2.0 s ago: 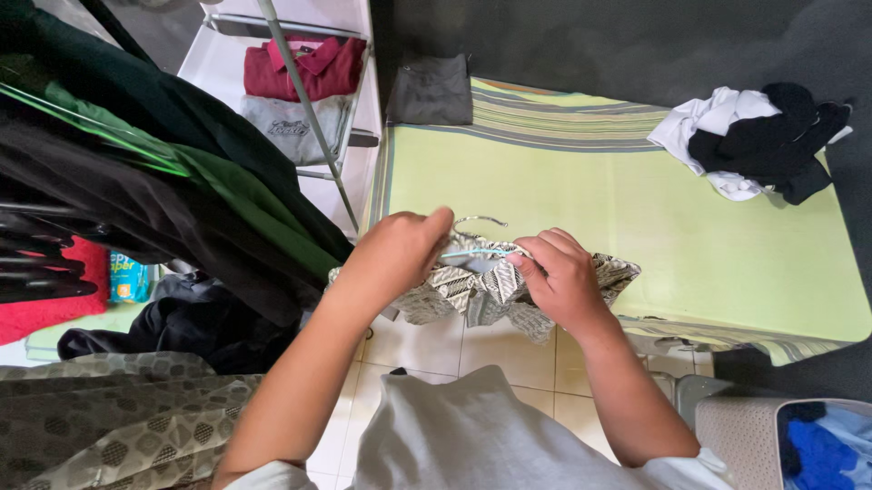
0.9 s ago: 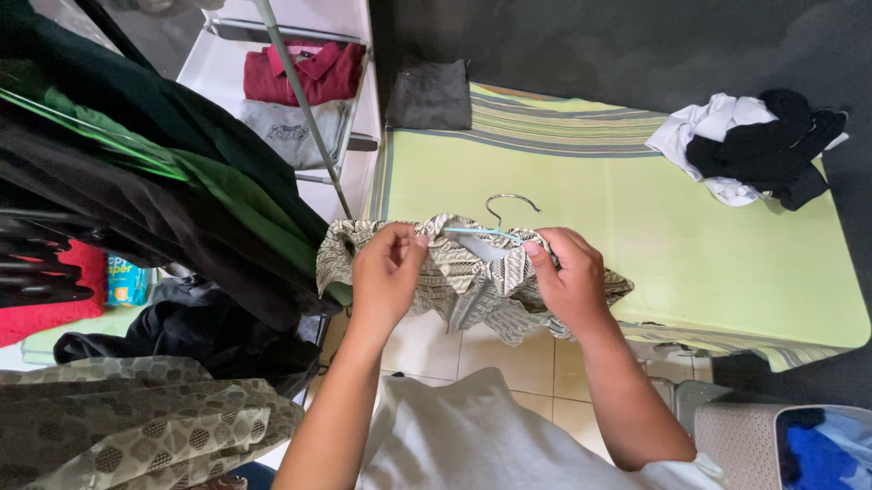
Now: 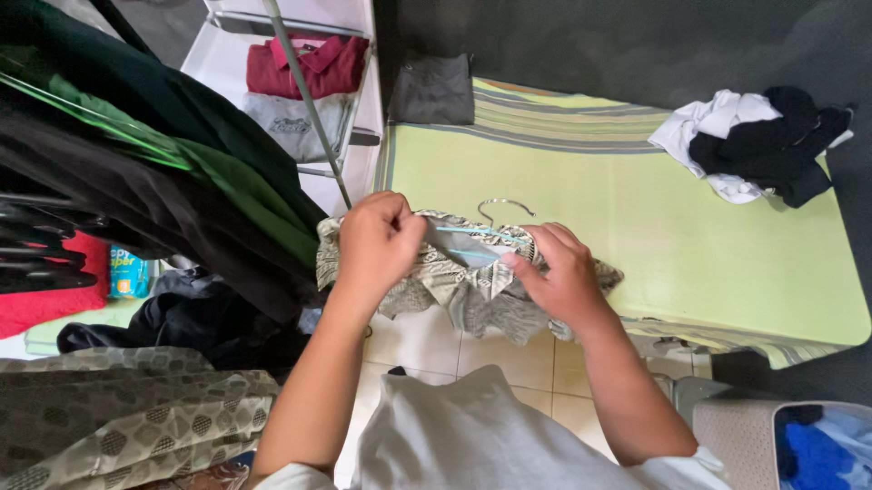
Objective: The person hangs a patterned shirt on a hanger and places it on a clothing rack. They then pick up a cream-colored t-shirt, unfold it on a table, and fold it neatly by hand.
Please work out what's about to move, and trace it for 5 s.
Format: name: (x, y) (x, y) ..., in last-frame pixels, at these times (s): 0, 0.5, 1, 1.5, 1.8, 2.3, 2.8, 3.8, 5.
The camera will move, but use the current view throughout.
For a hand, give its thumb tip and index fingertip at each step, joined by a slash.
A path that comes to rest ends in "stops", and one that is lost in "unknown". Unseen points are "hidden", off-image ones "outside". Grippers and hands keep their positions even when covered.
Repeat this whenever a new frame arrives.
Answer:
black and cream patterned shirt: (466, 282) (468, 287) (468, 283) (451, 273) (446, 269) (436, 264) (435, 267) (434, 277) (478, 273)
light blue hanger with metal hook: (488, 231) (489, 238) (478, 216) (450, 200) (445, 202) (420, 180) (423, 194) (440, 207) (554, 224)
left hand: (419, 218)/(401, 228) (467, 248)/(471, 233) (443, 233)/(461, 211) (415, 223)/(435, 197) (414, 229)/(433, 202) (392, 201)/(405, 178) (390, 213)/(409, 187) (406, 232)/(422, 208) (381, 212)/(363, 193)
right hand: (509, 253)/(523, 232) (523, 235)/(525, 238) (550, 244)/(553, 229) (581, 243)/(586, 241) (612, 229)/(611, 227) (615, 246)/(619, 246) (567, 251)/(560, 250) (604, 240)/(603, 226) (551, 224)/(558, 228)

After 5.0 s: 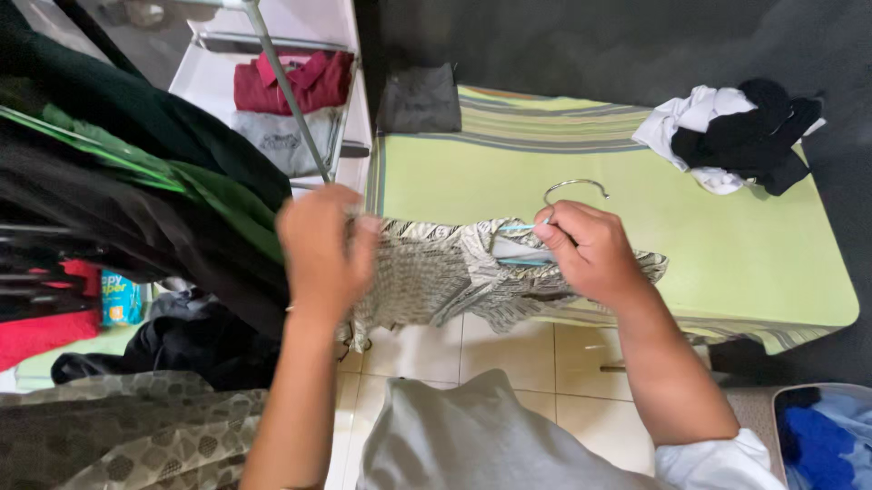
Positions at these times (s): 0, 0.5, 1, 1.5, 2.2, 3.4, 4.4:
black and cream patterned shirt: (470, 276) (497, 288) (573, 300) (620, 305) (453, 313) (343, 333) (341, 449)
light blue hanger with metal hook: (541, 226) (523, 210) (548, 204) (558, 219) (435, 220) (286, 288) (335, 321)
left hand: (374, 221)/(356, 203) (461, 226)/(445, 222) (542, 221)/(540, 194) (549, 227)/(549, 216) (427, 229)/(418, 211) (279, 294)/(255, 283) (323, 329)/(321, 322)
right hand: (537, 226)/(545, 230) (587, 253)/(586, 223) (607, 233)/(607, 224) (634, 235)/(627, 205) (437, 333)/(436, 327) (383, 344)/(366, 320) (457, 307)/(446, 285)

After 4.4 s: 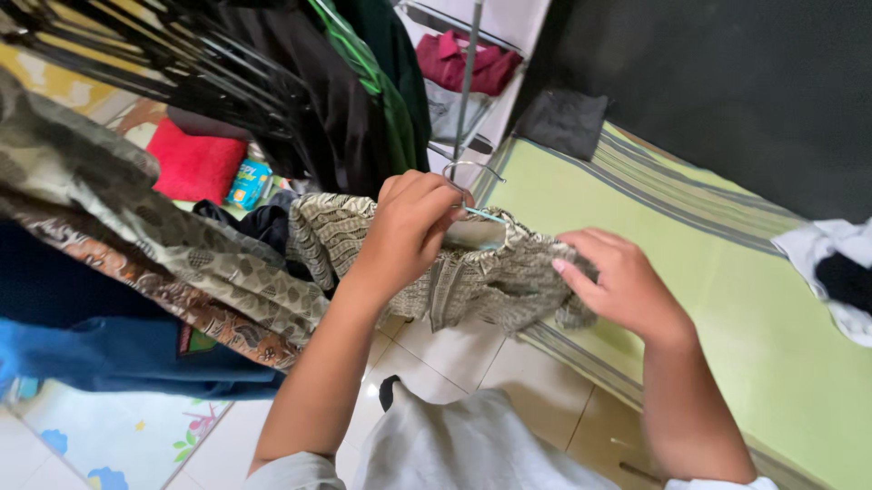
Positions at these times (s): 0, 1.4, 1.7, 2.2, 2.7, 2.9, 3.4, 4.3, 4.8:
black and cream patterned shirt: (456, 269) (136, 70) (97, 54) (13, 36) (112, 95) (137, 136) (390, 183) stops
light blue hanger with metal hook: (470, 210) outside outside hidden hidden hidden hidden hidden hidden
bunch of black hangers: (184, 71) (29, 72) (19, 82) (16, 117) outside outside hidden hidden hidden
left hand: (457, 213)/(462, 202) (133, 150)/(142, 126) (125, 172)/(150, 148) (182, 159)/(194, 144) (279, 260)/(247, 237) (321, 292)/(317, 277) (426, 237)/(423, 226) (439, 161)/(445, 160) (438, 171)/(442, 171)
right hand: (557, 262)/(557, 241) (254, 57)/(279, 65) (189, 20)/(212, 25) (170, 116)/(179, 115) (252, 238)/(245, 202) (305, 270)/(307, 245) (481, 257)/(489, 246) outside outside

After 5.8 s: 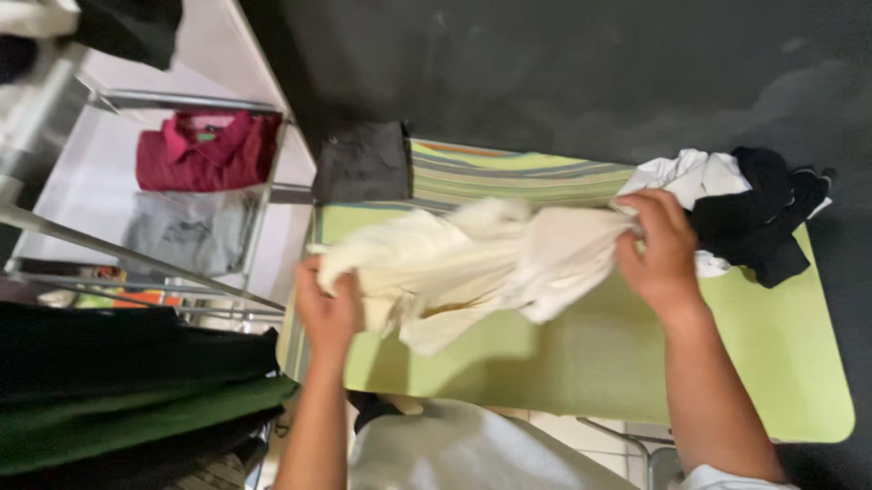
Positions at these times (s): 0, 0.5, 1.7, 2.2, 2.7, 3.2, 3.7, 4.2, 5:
cream t-shirt: (463, 265) (450, 311) (484, 303) (471, 275) (472, 273) (502, 271) (514, 277) stops
left hand: (344, 273)/(334, 263) (354, 335)/(323, 325) (323, 310)/(310, 300) (357, 294)/(331, 267) (410, 310)/(407, 305) (451, 290)/(462, 286) (420, 257)/(422, 261) (464, 290)/(451, 299) (453, 308)/(445, 304)
right hand: (626, 232)/(620, 205) (562, 322)/(578, 299) (611, 343)/(622, 339) (630, 282)/(647, 272) (464, 322)/(473, 331) (474, 302)/(464, 295) (472, 309)/(472, 306) (513, 285)/(512, 286) (485, 313)/(485, 292)

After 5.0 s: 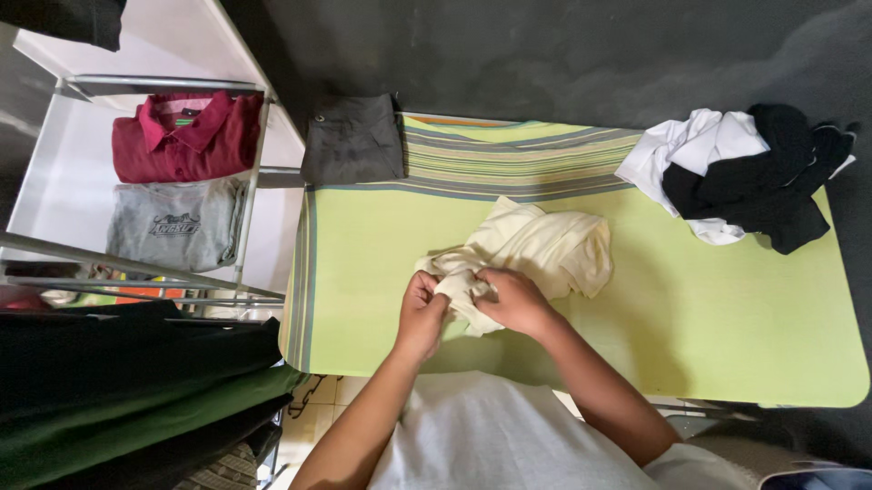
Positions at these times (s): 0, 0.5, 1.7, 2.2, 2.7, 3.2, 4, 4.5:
cream t-shirt: (515, 259) (519, 262) (507, 258) (513, 256) (510, 255) (505, 263) (473, 266) (469, 269)
left hand: (446, 297)/(438, 293) (443, 293)/(432, 283) (421, 280)/(413, 278) (429, 303)/(417, 297) (420, 298)/(407, 298) (405, 295)/(395, 293) (359, 282)/(336, 267) (422, 277)/(421, 273)
right hand: (479, 301)/(479, 279) (502, 264)/(491, 264) (484, 275)/(504, 281) (452, 283)/(442, 263) (464, 290)/(470, 281) (451, 321)/(460, 320) (478, 290)/(496, 299) (544, 272)/(541, 271)

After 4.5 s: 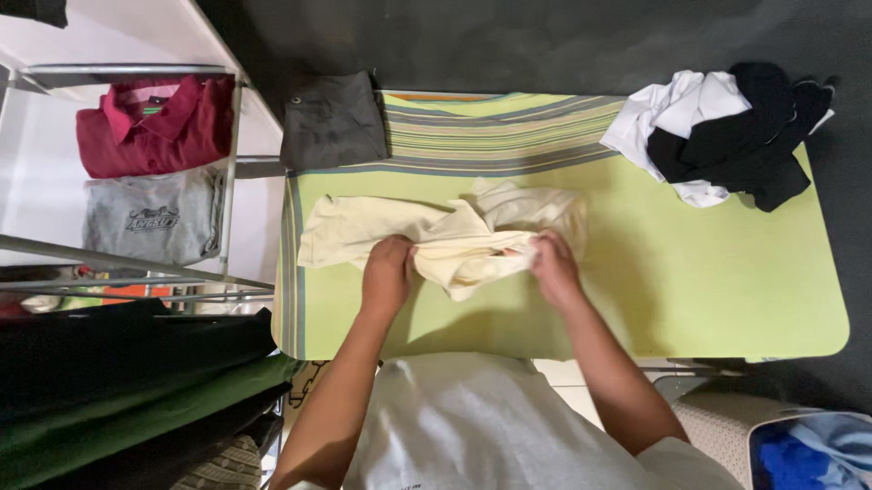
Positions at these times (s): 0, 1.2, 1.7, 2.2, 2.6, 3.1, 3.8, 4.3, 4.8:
cream t-shirt: (461, 242) (443, 278) (440, 275) (443, 278) (433, 268) (432, 263) (427, 270) (420, 270) (434, 283)
left hand: (413, 252)/(412, 248) (421, 267)/(440, 258) (458, 275)/(458, 265) (441, 256)/(442, 262) (485, 312)/(465, 264) (463, 303)/(468, 282) (426, 303)/(446, 272) (445, 307)/(459, 294) (438, 294)/(455, 261)
right hand: (536, 242)/(532, 242) (489, 307)/(493, 268) (519, 257)/(501, 277) (523, 249)/(499, 246) (499, 267)/(489, 241) (493, 255)/(484, 237) (488, 258)/(481, 250) (446, 298)/(445, 257) (493, 263)/(480, 244)

